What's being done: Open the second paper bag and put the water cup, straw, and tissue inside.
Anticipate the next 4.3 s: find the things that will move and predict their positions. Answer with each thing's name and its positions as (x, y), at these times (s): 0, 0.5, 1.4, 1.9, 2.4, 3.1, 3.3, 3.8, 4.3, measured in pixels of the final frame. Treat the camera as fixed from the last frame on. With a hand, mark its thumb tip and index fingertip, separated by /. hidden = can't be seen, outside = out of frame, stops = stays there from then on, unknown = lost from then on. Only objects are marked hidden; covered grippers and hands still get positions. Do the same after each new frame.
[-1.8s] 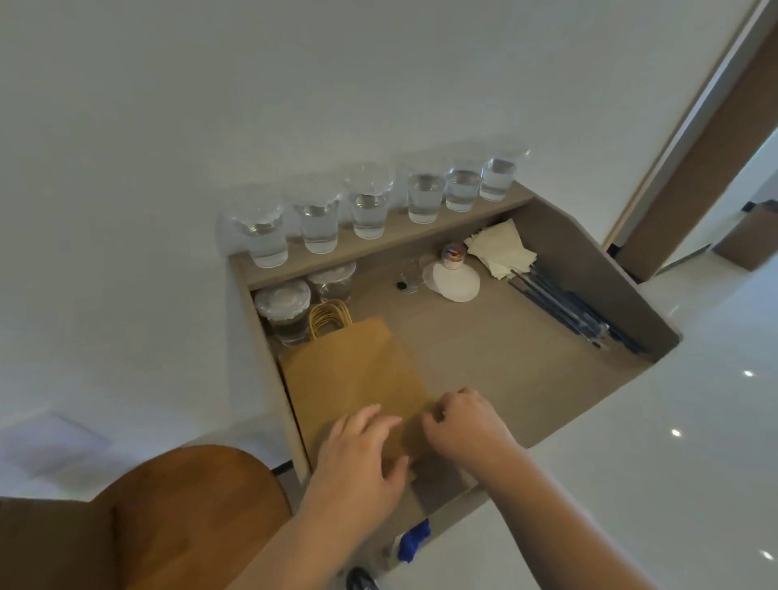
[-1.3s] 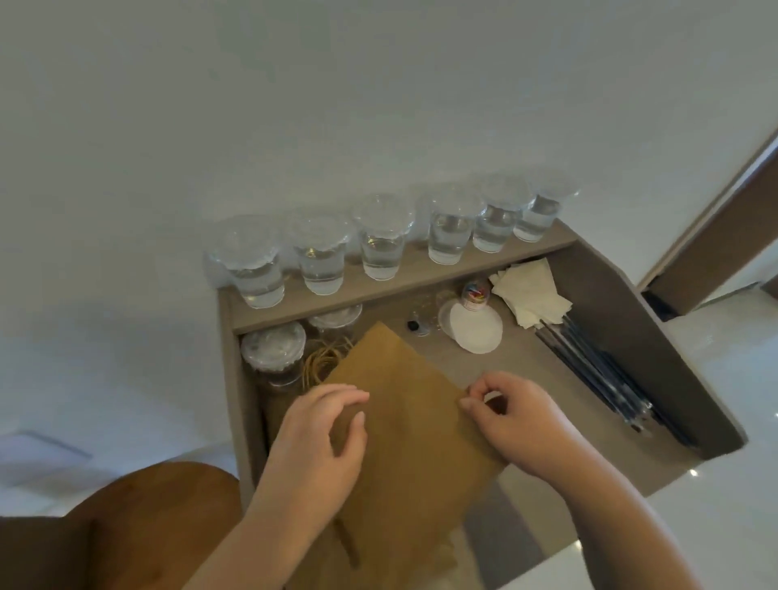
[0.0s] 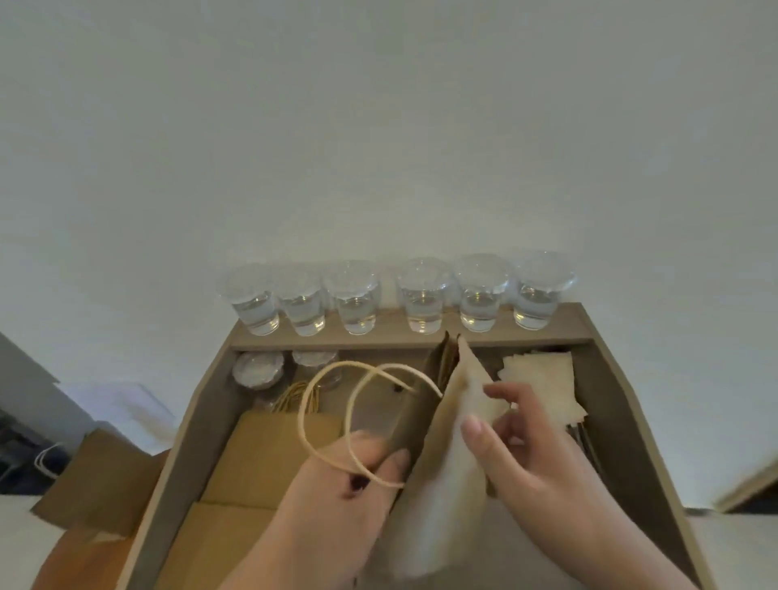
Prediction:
brown paper bag with handles: (438, 468) (385, 446) (120, 467) hidden hidden (360, 438) (392, 462) (380, 490) (379, 455)
clear lidded water cup: (316, 364) (316, 364) (316, 364) hidden hidden (424, 231) (421, 318) (407, 426) hidden
left hand: (407, 448)/(409, 482) (306, 406)/(327, 351) (25, 479)/(49, 404) unknown
right hand: (466, 421)/(479, 387) (465, 445)/(450, 431) (334, 405)/(338, 401) unknown

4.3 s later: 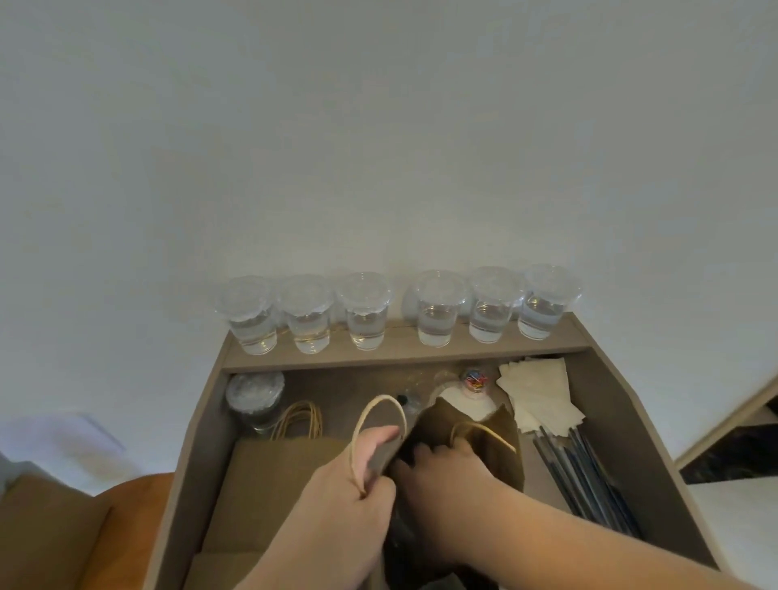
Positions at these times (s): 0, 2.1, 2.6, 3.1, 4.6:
brown paper bag with handles: (456, 487) (465, 512) (454, 492) (469, 455) (484, 507)
pale paper tissue: (540, 394) (540, 394) (540, 394) (533, 386) (489, 432)
left hand: (385, 477)/(411, 425) (426, 489)/(428, 422) (414, 490)/(416, 420) (431, 489)/(429, 425) (426, 489)/(424, 409)
right hand: (406, 528)/(397, 468) (515, 519)/(502, 505) (506, 480)/(486, 472) (537, 393)/(529, 382) (500, 436)/(506, 467)

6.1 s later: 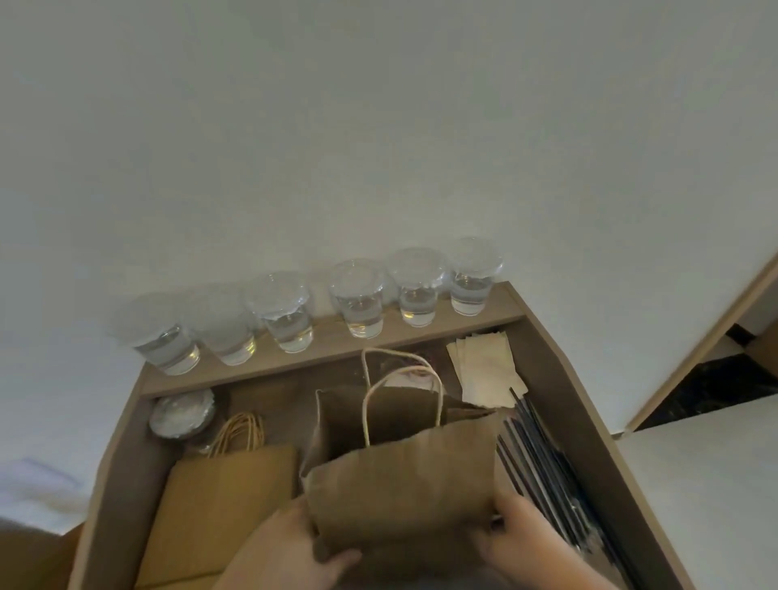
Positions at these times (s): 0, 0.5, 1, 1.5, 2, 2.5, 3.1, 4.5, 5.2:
brown paper bag with handles: (401, 480) (392, 521) (392, 534) (391, 524) (391, 513) (395, 502) (381, 495) (381, 524) (369, 546)
left hand: (366, 530)/(339, 468) (355, 569)/(335, 501) (350, 534)/(329, 456) (344, 497)/(345, 482) (349, 490)/(348, 476) (347, 490)/(348, 476) (338, 507)/(332, 461) (322, 538)/(314, 480) (263, 555)/(299, 469)
right hand: (462, 532)/(461, 513) (467, 548)/(453, 482) (456, 505)/(431, 440) (436, 495)/(418, 473) (433, 474)/(425, 476) (434, 367)/(424, 362) (425, 362)/(420, 370) (433, 363)/(423, 363) (378, 388)/(378, 394)

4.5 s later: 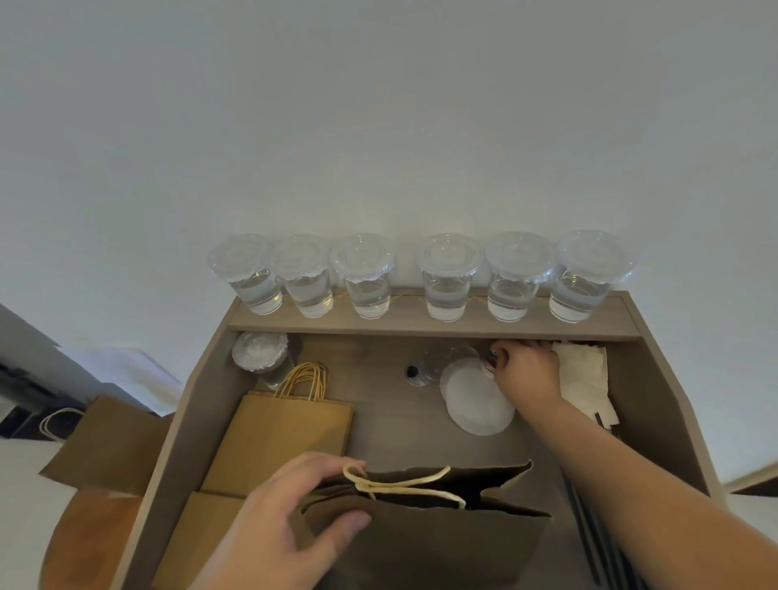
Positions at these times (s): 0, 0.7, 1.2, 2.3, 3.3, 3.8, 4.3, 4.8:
brown paper bag with handles: (432, 535) (414, 553) (432, 566) (432, 566) (426, 569) (420, 571) stops
small white paper clip: hidden (452, 394) (397, 411) (438, 402) (424, 484) (416, 479) (420, 483) (422, 483)
left hand: (367, 524)/(369, 462) (308, 516)/(357, 447) (359, 416)/(400, 407) (361, 411)/(395, 396) (422, 480)/(427, 471) (413, 485)/(416, 481) (422, 495)/(429, 483) (419, 496)/(425, 488)
right hand: (510, 363)/(499, 360) (451, 382)/(450, 388) (404, 391)/(399, 402) (445, 400)/(433, 405) (428, 481)/(430, 482) (422, 480)/(421, 483) (424, 478)/(426, 479) (419, 476)/(427, 480)

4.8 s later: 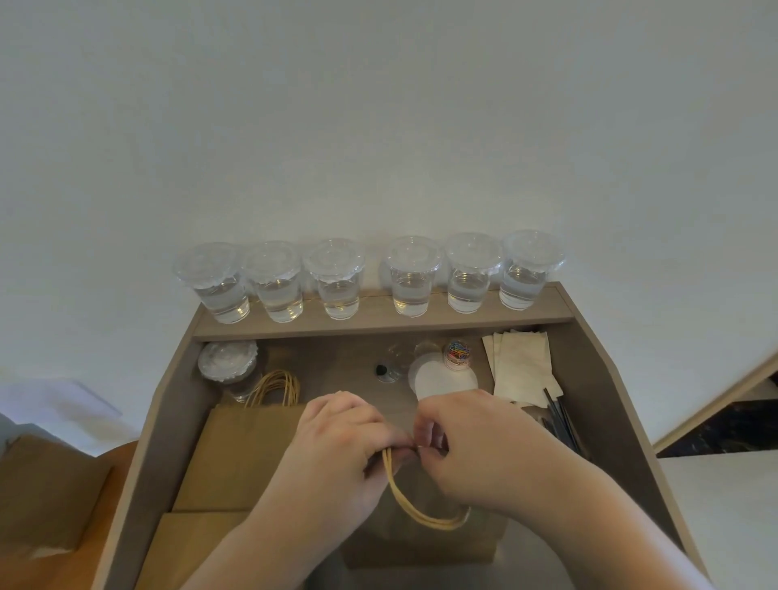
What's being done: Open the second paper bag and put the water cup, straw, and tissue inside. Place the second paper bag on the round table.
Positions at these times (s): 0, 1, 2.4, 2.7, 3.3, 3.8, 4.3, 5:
brown paper bag with handles: (422, 521) (415, 504) hidden hidden outside outside (54, 512) (77, 484)
small white paper clip: (415, 449) (412, 453) hidden hidden hidden outside hidden hidden
left hand: (413, 459)/(417, 452) (360, 463)/(364, 427) unknown
right hand: (411, 443)/(418, 445) (482, 481)/(462, 449) unknown

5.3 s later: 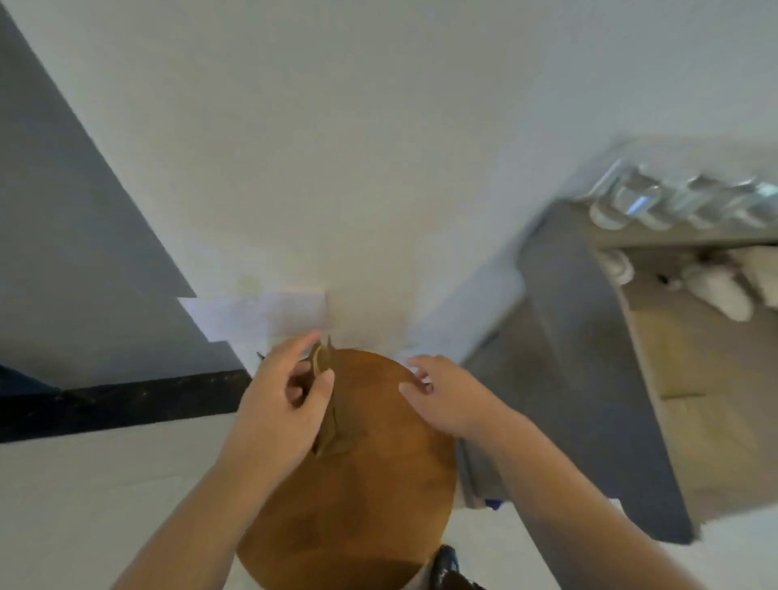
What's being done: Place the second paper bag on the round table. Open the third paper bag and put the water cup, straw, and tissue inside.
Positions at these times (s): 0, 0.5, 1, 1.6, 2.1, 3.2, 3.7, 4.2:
brown paper bag with handles: (693, 408) (693, 408) (648, 398) (694, 379) outside outside outside outside
left hand: (330, 371)/(321, 332) (641, 368)/(649, 323) (721, 404)/(727, 390) (724, 383)/(742, 377) outside outside outside outside
right hand: (394, 382)/(400, 360) (777, 399)/(760, 385) (693, 381)/(707, 387) (739, 350)/(743, 359) outside outside outside outside

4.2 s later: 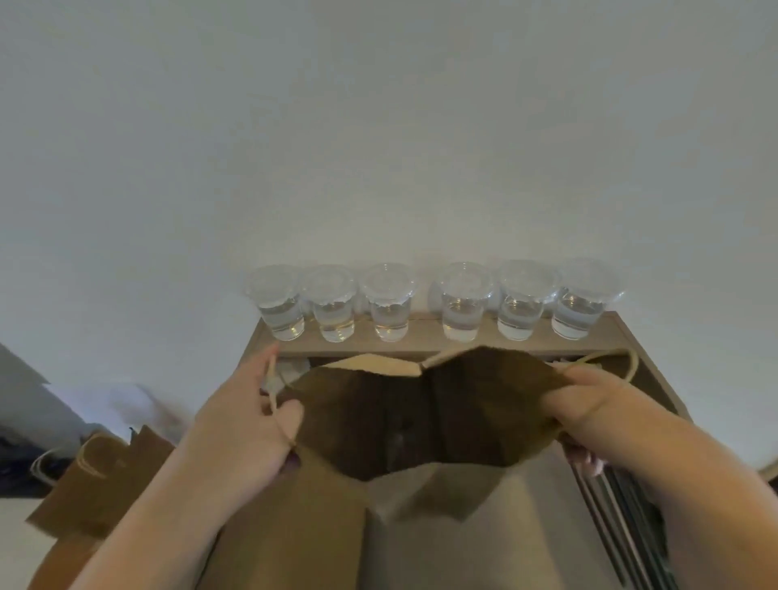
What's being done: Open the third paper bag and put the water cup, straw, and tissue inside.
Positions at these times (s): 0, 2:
brown paper bag with handles: (425, 432) (244, 498)
clear lidded water cup: (292, 370) (296, 348)
left hand: (292, 402)/(294, 337) (130, 492)/(117, 434)
right hand: (529, 443)/(507, 423) (270, 378)/(300, 321)

